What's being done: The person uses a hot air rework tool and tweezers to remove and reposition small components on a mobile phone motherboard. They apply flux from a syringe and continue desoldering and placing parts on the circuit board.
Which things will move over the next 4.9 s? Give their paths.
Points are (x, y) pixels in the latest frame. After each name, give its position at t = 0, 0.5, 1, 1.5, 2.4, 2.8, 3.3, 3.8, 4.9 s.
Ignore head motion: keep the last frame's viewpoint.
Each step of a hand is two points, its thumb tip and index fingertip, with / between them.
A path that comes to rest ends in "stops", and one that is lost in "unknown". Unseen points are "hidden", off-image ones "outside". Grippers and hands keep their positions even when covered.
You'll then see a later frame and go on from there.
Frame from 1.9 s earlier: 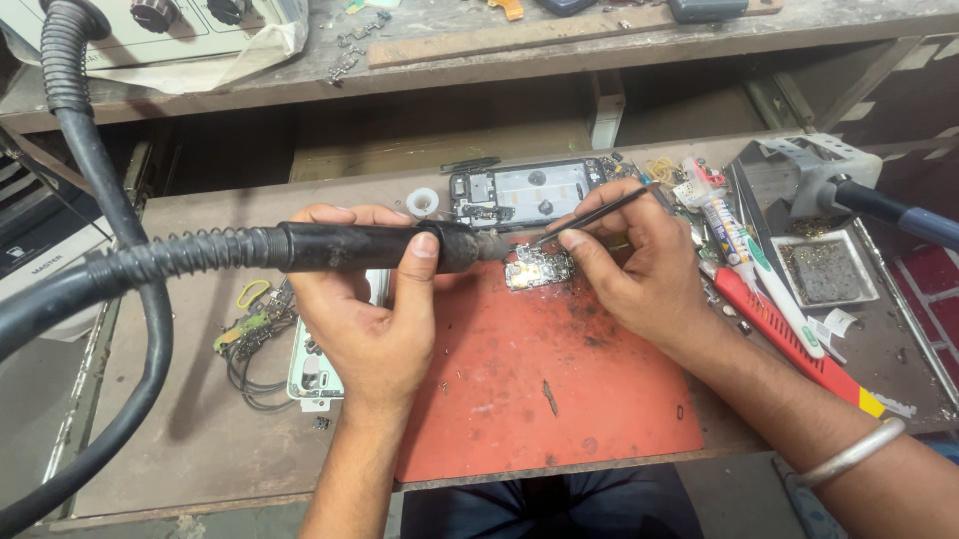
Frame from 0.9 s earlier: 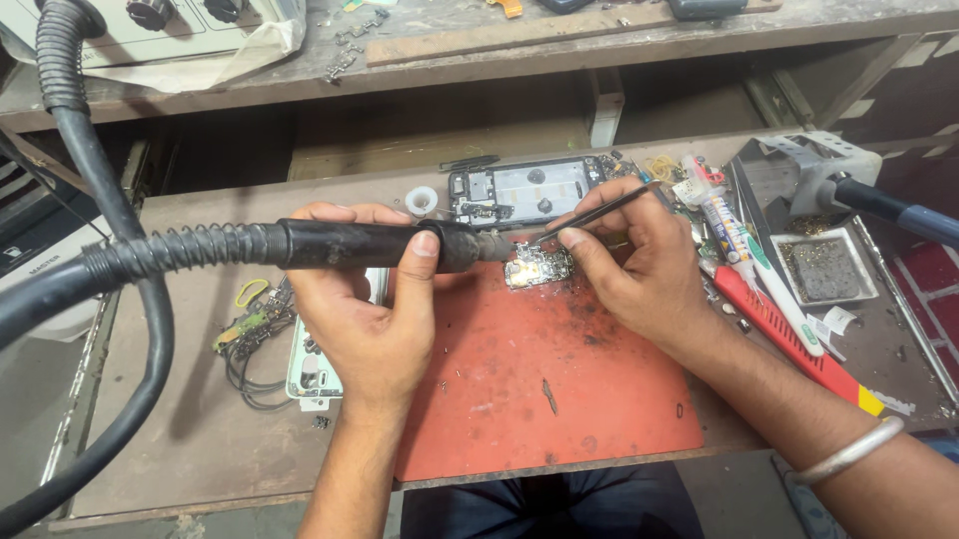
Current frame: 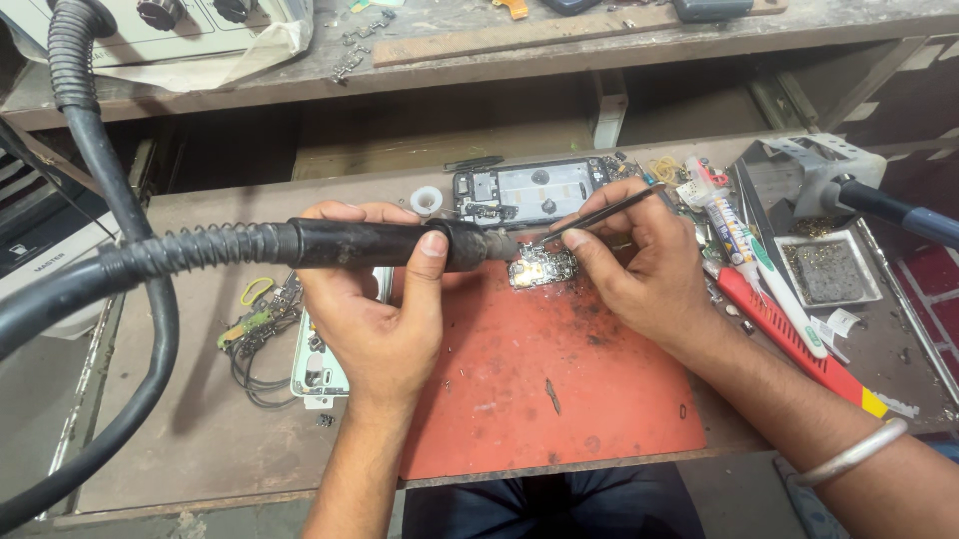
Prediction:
black hot air rework handpiece: (396, 246) (400, 244) (397, 246) (397, 246) (396, 247) (395, 246) (399, 247) (416, 230) (441, 225)
dark metal tweezers: (598, 214) (598, 214) (597, 216) (597, 216) (596, 217) (600, 215) (649, 188) (690, 167) (673, 208)
left hand: (432, 238)/(364, 220) (436, 238)/(369, 221) (436, 239)/(367, 222) (433, 239)/(366, 224) (430, 239)/(363, 222) (430, 238)/(367, 222) (434, 239)/(365, 219) (461, 227)/(383, 200) (478, 220)/(409, 199)
right hand: (575, 233)/(591, 211) (576, 230)/(589, 210) (575, 233)/(587, 212) (575, 232)/(588, 214) (573, 235)/(586, 213) (580, 231)/(593, 210) (610, 208)/(635, 182) (650, 192)/(668, 161) (647, 227)/(657, 205)

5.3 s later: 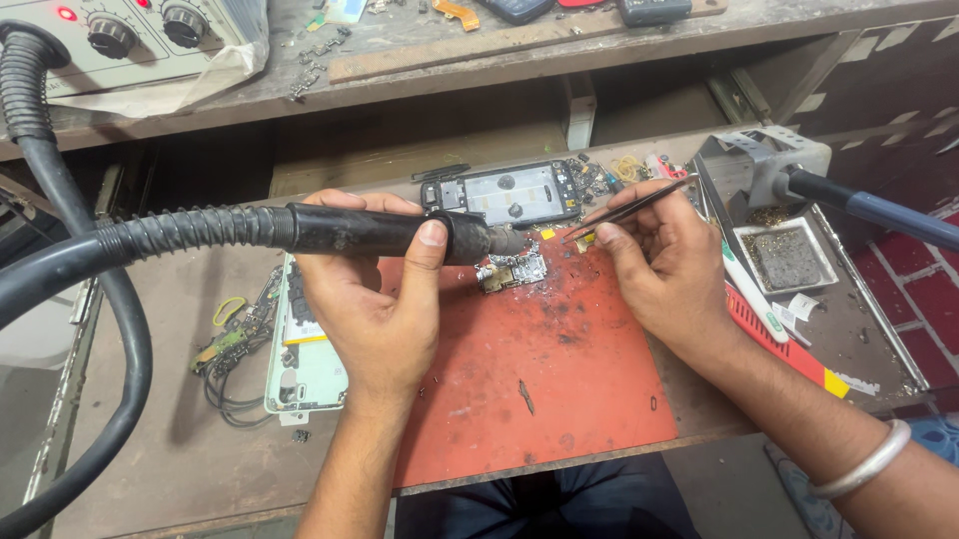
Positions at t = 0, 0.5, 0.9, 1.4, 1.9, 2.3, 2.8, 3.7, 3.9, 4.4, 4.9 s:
black hot air rework handpiece: (397, 235) (377, 237) (363, 247) (359, 252) (363, 257) (347, 256) (354, 255) (352, 257) (352, 259) (361, 259) (373, 259)
dark metal tweezers: (631, 207) (630, 206) (609, 208) (591, 213) (584, 218) (580, 220) (579, 221) (579, 222) (588, 216) (585, 227) (580, 228)
left hand: (433, 229)/(365, 212) (414, 229)/(345, 213) (399, 238)/(330, 220) (392, 241)/(323, 228) (398, 247)/(328, 232) (381, 244)/(305, 231) (386, 244)/(314, 229) (385, 248)/(311, 232) (384, 247)/(313, 234) (393, 245)/(323, 234) (408, 249)/(337, 234)
right hand: (606, 227)/(614, 207) (606, 226)/(613, 205) (585, 236)/(591, 207) (569, 242)/(572, 211) (564, 245)/(566, 218) (563, 246)/(565, 220) (561, 246)/(564, 220) (561, 249)/(564, 218) (565, 247)/(568, 213) (565, 247)/(574, 226) (560, 251)/(569, 227)

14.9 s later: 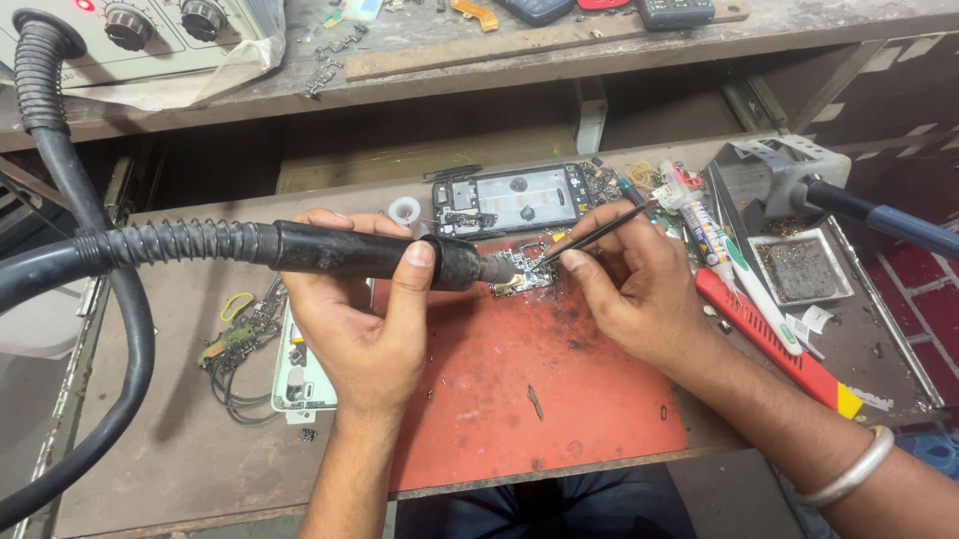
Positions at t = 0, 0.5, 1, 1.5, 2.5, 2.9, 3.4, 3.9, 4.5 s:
black hot air rework handpiece: (388, 256) (387, 255) (386, 256) (388, 255) (410, 253) (442, 246) (449, 245) (420, 242) (410, 246)
dark metal tweezers: (595, 234) (591, 239) (595, 236) (594, 235) (642, 206) (662, 201) (662, 205) (653, 214) (644, 216)
left hand: (420, 247)/(352, 231) (420, 248)/(351, 230) (418, 248)/(350, 230) (419, 247)/(351, 229) (450, 251)/(382, 227) (478, 247)/(415, 222) (484, 248)/(418, 217) (455, 240)/(392, 221) (443, 243)/(375, 223)
right hand: (573, 254)/(578, 235) (568, 260)/(572, 241) (571, 256)/(578, 236) (571, 256)/(576, 237) (608, 228)/(623, 201) (637, 220)/(642, 197) (637, 229)/(641, 204) (631, 238)/(634, 213) (622, 238)/(627, 212)

